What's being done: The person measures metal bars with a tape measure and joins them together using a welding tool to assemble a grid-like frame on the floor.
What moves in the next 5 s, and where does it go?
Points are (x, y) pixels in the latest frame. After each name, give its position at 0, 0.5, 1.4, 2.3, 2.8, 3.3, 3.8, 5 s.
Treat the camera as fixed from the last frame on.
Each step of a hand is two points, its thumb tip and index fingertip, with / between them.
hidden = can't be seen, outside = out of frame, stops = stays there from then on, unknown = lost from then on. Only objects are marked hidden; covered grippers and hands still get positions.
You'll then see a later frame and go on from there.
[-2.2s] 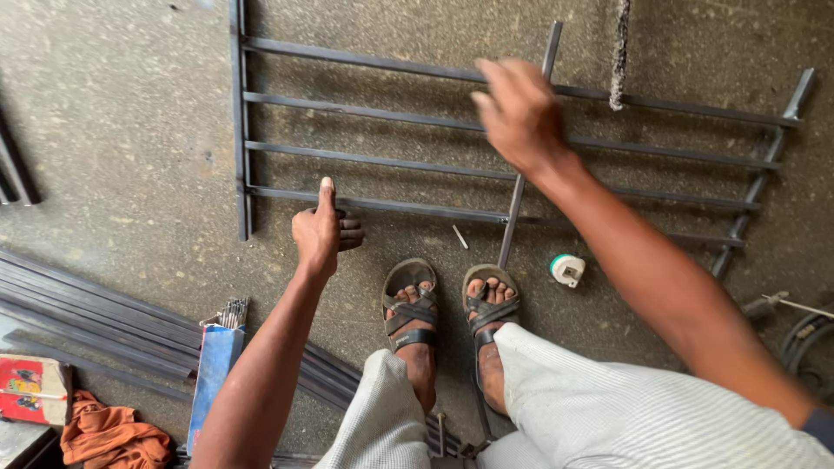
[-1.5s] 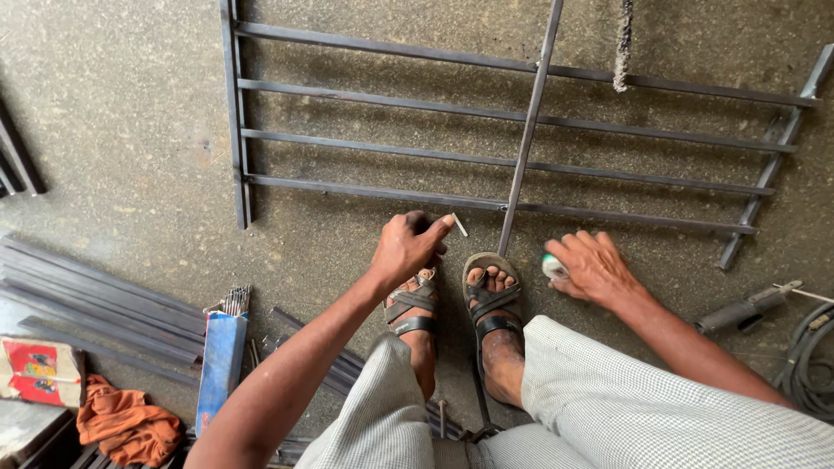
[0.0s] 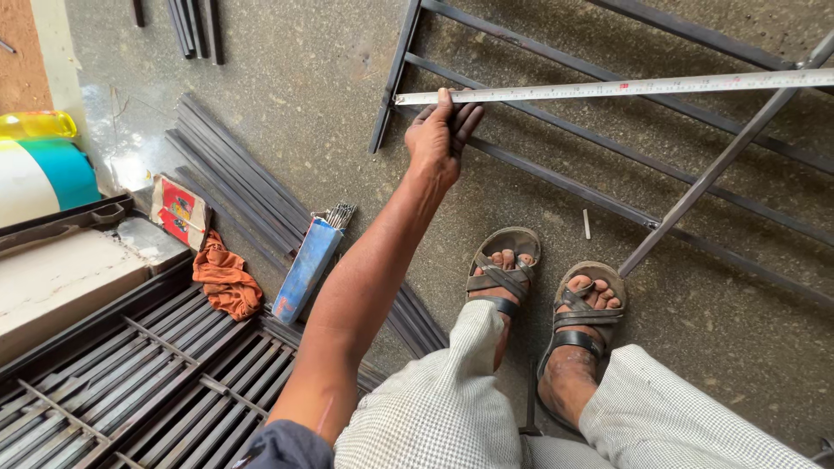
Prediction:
white and green tape measure: (652, 86) outside outside outside outside (739, 51) (732, 269) (737, 273)
left hand: (442, 86)/(450, 92) (448, 82)/(456, 90) (501, 60)/(509, 74) (509, 47)/(520, 59) (511, 47)/(521, 61) (511, 44)/(516, 48) (545, 15)/(545, 34) (545, 34)/(546, 39)
right hand: (759, 126)/(759, 94) (823, 84)/(822, 61) outside outside outside (794, 136)/(796, 118) (680, 273)/(695, 261) (684, 273)/(697, 262)

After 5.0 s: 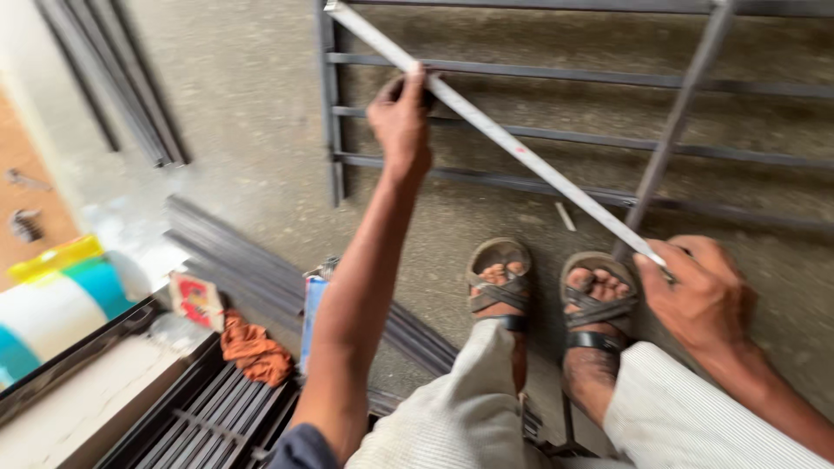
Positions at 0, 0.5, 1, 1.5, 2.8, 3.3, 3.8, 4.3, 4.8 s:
white and green tape measure: (666, 271) (664, 265) (678, 252) (695, 241) (700, 237) (700, 237) (701, 236) (713, 239) (705, 289)
left hand: (416, 67)/(423, 69) (410, 66)/(420, 69) (438, 65)/(444, 69) (444, 60)/(449, 68) (454, 57)/(458, 67) (453, 58)/(457, 67) (453, 57)/(459, 69) (460, 56)/(464, 66) (546, 209)/(533, 203)
right hand: (644, 262)/(655, 247) (643, 260)/(652, 242) (675, 250)/(683, 236) (694, 240)/(702, 225) (705, 236)/(712, 221) (703, 237)/(712, 220) (703, 236)/(712, 219) (714, 240)/(723, 219) (741, 311)/(743, 284)

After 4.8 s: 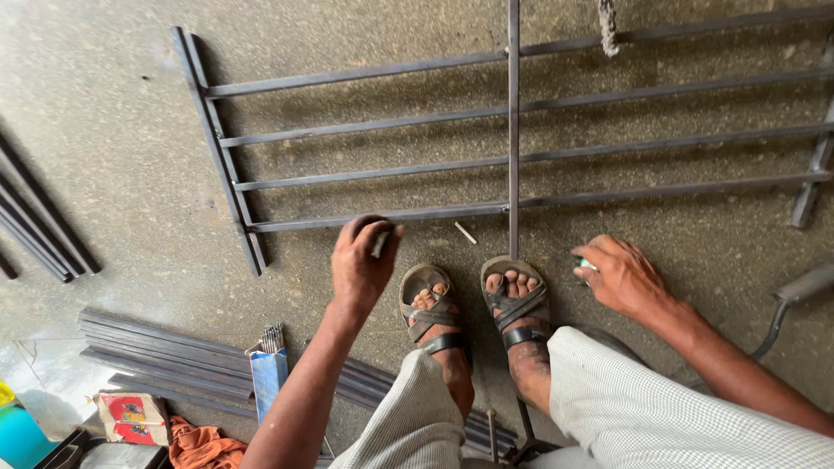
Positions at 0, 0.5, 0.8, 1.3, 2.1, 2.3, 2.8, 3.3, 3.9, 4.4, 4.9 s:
small rectangular welded metal frame: (367, 146) (375, 144) (372, 144) (367, 147) (371, 145) (372, 131) outside (400, 75) (392, 140) stops
left hand: (401, 228)/(392, 226) (165, 164)/(177, 173) (144, 160)/(172, 179) (150, 141)/(183, 172) (157, 160)/(173, 173) (102, 142)/(137, 167) outside (87, 211)/(87, 176) (213, 182)/(205, 185) (226, 180)/(224, 181) (234, 180)/(223, 182)
right hand: (581, 271)/(577, 250) (479, 146)/(482, 138) (464, 145)/(465, 142) (473, 128)/(465, 132) (452, 138)/(444, 147) (473, 119)/(463, 128) unknown

